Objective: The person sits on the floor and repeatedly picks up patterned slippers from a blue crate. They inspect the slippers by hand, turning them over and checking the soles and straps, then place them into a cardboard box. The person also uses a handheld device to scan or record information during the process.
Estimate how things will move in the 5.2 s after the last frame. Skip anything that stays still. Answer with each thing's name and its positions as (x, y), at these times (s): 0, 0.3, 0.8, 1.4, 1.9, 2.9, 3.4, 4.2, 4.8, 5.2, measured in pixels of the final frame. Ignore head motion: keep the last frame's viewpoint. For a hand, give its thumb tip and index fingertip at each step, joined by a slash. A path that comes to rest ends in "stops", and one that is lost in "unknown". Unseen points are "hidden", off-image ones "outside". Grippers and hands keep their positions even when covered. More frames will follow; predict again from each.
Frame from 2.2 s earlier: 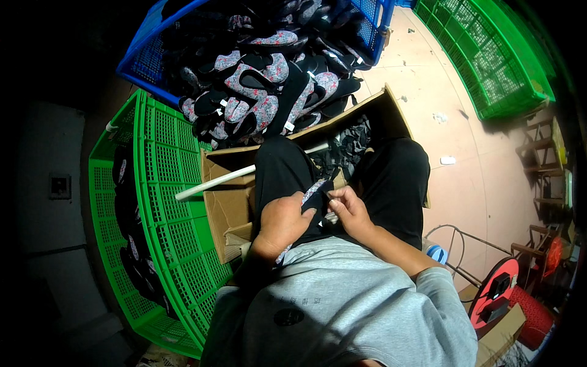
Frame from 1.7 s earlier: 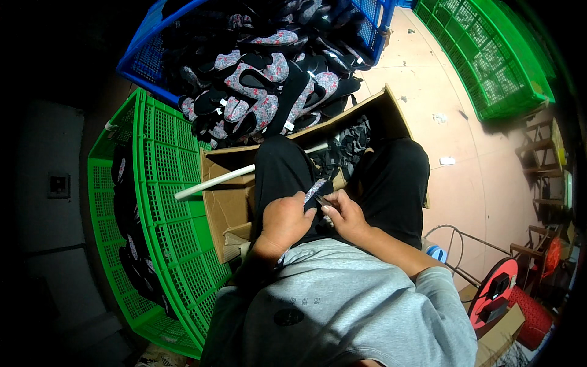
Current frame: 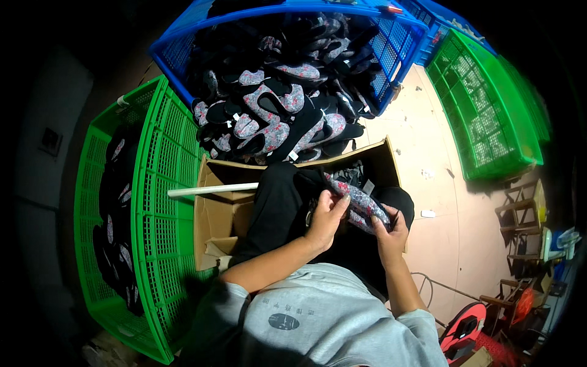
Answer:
black slipper with floral lining: (360, 204) (354, 208) (303, 235) (300, 220) (298, 201) (300, 198) (293, 200) (293, 195) (285, 202) (279, 197)
small thread snips: hidden hidden (318, 221) hidden hidden (323, 174) (321, 193) (322, 181) (300, 203) (297, 200)
left hand: (347, 198)/(345, 194) (338, 195)/(343, 195) (295, 217)/(294, 221) (291, 212)/(285, 212) (286, 214)/(281, 207) (294, 213)/(286, 209) (272, 207)/(268, 207) (293, 216)/(290, 200) (280, 190)/(278, 177) (270, 166)/(268, 164)
right hand: (374, 217)/(381, 207) (361, 226)/(370, 207) (311, 252)/(311, 233) (296, 214)/(303, 206) (298, 183)/(297, 186) (305, 179)/(303, 180) (307, 192)/(306, 197) (311, 198)/(319, 187) (302, 210)/(304, 202) (296, 208)/(299, 202)

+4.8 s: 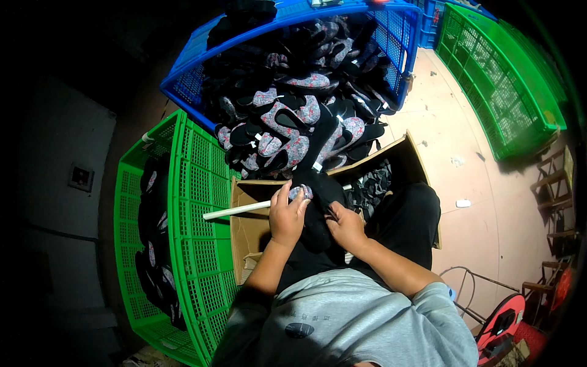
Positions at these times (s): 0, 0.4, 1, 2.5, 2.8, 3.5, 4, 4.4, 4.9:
black slipper with floral lining: (312, 213) (307, 209) (313, 213) (307, 244) (288, 242) (294, 238) stops
small thread snips: (327, 212) (323, 210) (333, 217) (354, 232) (353, 232) (357, 229) (349, 224) (345, 230) (344, 231)
left hand: (306, 202)/(302, 190) (294, 180)/(293, 179) (293, 193)/(296, 188) (281, 235)/(276, 227) (333, 247)/(333, 233) (335, 223)/(336, 221) stops
right hand: (329, 219)/(330, 211) (323, 218)/(325, 212) (328, 222)/(329, 218) (341, 255)/(334, 231) (339, 254)/(334, 231) (345, 244)/(339, 231) (358, 228)/(352, 220) (349, 237)/(351, 232) (347, 237)/(350, 232)

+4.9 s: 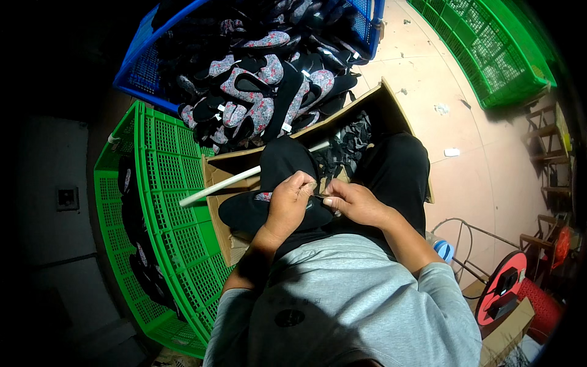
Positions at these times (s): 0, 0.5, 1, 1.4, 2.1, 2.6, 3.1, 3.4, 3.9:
black slipper with floral lining: (264, 211) (265, 211) (266, 212) (288, 200) (359, 127) (338, 131) (323, 148) (336, 146) (315, 195)
small thread snips: (322, 196) (321, 197) (326, 193) hidden hidden hidden hidden hidden (362, 169)
left hand: (312, 184)/(312, 186) (313, 184)/(312, 187) (311, 183)/(311, 185) (341, 230)/(341, 226) (329, 198)/(328, 195) (346, 190)/(337, 168) (306, 172)/(321, 154) (281, 185)/(306, 165) (333, 200)/(342, 187)
right hand: (326, 202)/(330, 196) (326, 202)/(330, 198) (329, 195)/(331, 195) (335, 187)/(325, 205) (368, 160)/(366, 136) (355, 174)/(359, 136) (346, 194)/(343, 151) (359, 173)/(356, 148) (345, 171)/(336, 177)

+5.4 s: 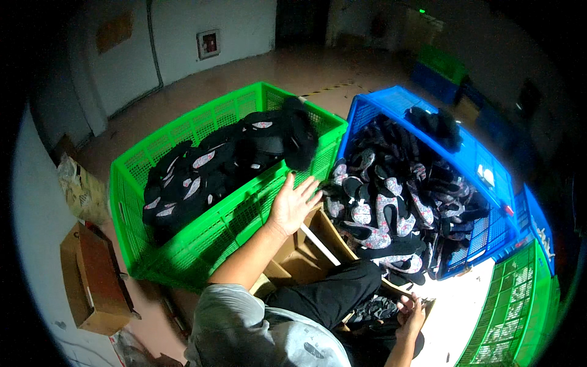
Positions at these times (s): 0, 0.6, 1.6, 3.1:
small thread snips: (424, 302) (442, 273) (458, 283) hidden
red handheld device: (509, 211) (509, 211) (514, 204) (464, 285)
left hand: (297, 180)/(310, 180) (424, 239)/(429, 228) (509, 206)/(512, 202) (454, 290)/(464, 293)
right hand: (421, 297)/(414, 294) (439, 266)/(432, 259) (459, 276)/(455, 269) (468, 289)/(458, 283)

